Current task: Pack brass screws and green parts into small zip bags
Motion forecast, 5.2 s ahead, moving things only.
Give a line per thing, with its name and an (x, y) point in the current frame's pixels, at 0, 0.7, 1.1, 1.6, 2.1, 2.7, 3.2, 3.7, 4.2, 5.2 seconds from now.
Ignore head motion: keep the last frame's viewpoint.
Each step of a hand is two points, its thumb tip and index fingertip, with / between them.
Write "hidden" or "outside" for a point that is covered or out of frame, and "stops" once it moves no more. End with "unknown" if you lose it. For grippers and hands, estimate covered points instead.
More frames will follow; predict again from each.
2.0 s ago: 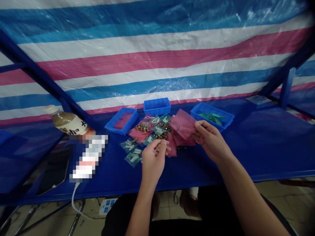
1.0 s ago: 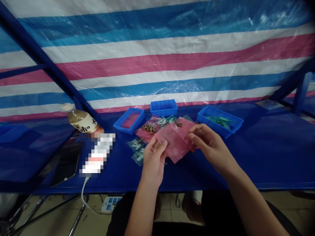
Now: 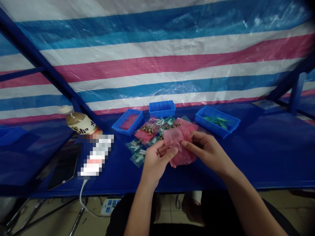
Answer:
pink zip bag: (178, 145) (179, 146) (176, 145) (179, 151) (170, 157) (147, 130) (137, 134) (122, 119) (120, 121) (127, 123)
left hand: (179, 148)/(178, 140) (175, 146)/(172, 136) (167, 141)/(172, 145) (175, 146)/(174, 152) (160, 153)/(161, 143) (142, 139)/(144, 132) (125, 138)/(131, 135) (111, 142)/(112, 138) (114, 142)/(116, 137) (116, 142)/(119, 138)
right hand: (182, 145)/(190, 150) (183, 145)/(182, 146) (179, 149)/(181, 153) (180, 145)/(181, 149) (170, 160)/(173, 158) (146, 131)/(150, 130) (133, 131)/(139, 134) (119, 115)/(122, 117) (117, 117)/(121, 119) (124, 117)/(126, 119)

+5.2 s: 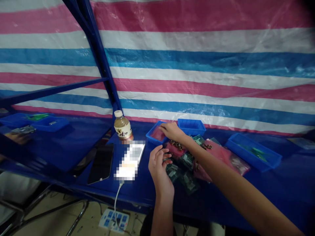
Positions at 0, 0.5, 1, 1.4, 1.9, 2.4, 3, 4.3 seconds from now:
small green zip bag: (189, 182) (190, 184) (205, 209) (220, 171) (216, 166) (221, 166) (259, 148) (260, 148)
pink zip bag: (219, 154) (219, 154) (219, 154) (219, 154) (219, 154) (219, 154) (219, 154) (233, 159)
left hand: (163, 151)/(161, 147) (150, 150)/(149, 148) (170, 151)/(168, 148) (229, 177)/(218, 170) (218, 170)/(212, 170) (216, 169)/(213, 169) (208, 162)/(204, 161) (210, 166)/(207, 163)
right hand: (161, 128)/(160, 130) (181, 197)/(181, 178) (196, 210)/(194, 207) (223, 170)/(220, 168) (221, 169)/(215, 165) (224, 171)/(220, 166) (270, 154)/(265, 146) (244, 158)/(243, 161)

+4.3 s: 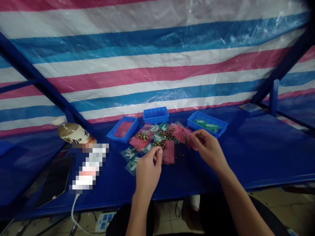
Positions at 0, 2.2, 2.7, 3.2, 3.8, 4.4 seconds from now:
pink zip bag: (190, 138) (156, 138) (151, 137) (156, 138) (169, 148) (172, 150)
left hand: (161, 152)/(162, 150) (161, 147)/(156, 143) (158, 148)/(153, 142) (161, 147)/(154, 141) (173, 155)/(172, 158) (171, 155)/(175, 159)

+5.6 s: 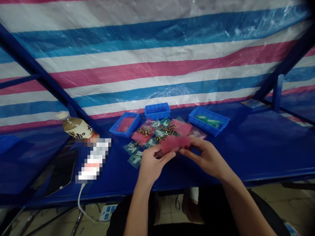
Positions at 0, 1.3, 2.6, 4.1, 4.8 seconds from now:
pink zip bag: (175, 144) (173, 156) (126, 122) (123, 122) (123, 122)
left hand: (175, 153)/(175, 148) (160, 142)/(167, 142) (124, 120)/(130, 118) (137, 156)/(133, 143) (136, 155)/(130, 143)
right hand: (182, 151)/(181, 151) (182, 154)/(186, 157) (192, 136)/(189, 141) (183, 149)/(182, 147) (182, 150)/(183, 150)

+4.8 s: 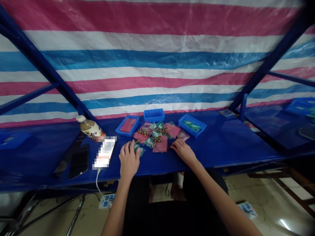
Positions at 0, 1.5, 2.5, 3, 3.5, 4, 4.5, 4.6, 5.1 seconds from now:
small brass screw: hidden (163, 98) (153, 100) (154, 105) hidden hidden hidden hidden hidden
small green zip bag: (153, 127) (153, 127) (153, 127) (153, 127) (152, 122) (151, 117) (154, 103) stops
right hand: (172, 147)/(173, 147) (163, 101)/(161, 103) (155, 101)/(155, 104) (156, 106)/(156, 106) unknown

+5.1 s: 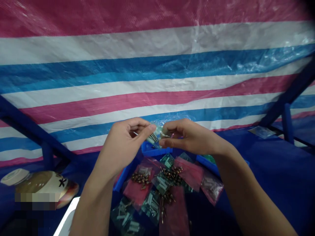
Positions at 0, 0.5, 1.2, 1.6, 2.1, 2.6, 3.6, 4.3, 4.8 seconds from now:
small green zip bag: (157, 136) (157, 135) (169, 130) (213, 157) (213, 157) (213, 157) (213, 157) (213, 157) hidden
small green zip bag: (167, 161) (167, 161) (167, 161) (167, 161) (165, 162) (152, 143) (157, 119) (222, 142) (222, 142)
left hand: (158, 128)/(154, 130) (156, 133)/(150, 131) (157, 131)/(155, 131) (146, 124)/(145, 123) (147, 126)/(147, 133) (142, 123)/(144, 129) (153, 128)/(152, 123) (149, 124)/(147, 117) (144, 123)/(144, 121)
right hand: (161, 145)/(168, 144) (169, 132)/(168, 128) (173, 131)/(171, 127) (202, 123)/(206, 117) (167, 160)/(165, 156) (156, 146)/(162, 146) (160, 123)/(169, 134) (213, 120)/(218, 113) (177, 155)/(171, 151)

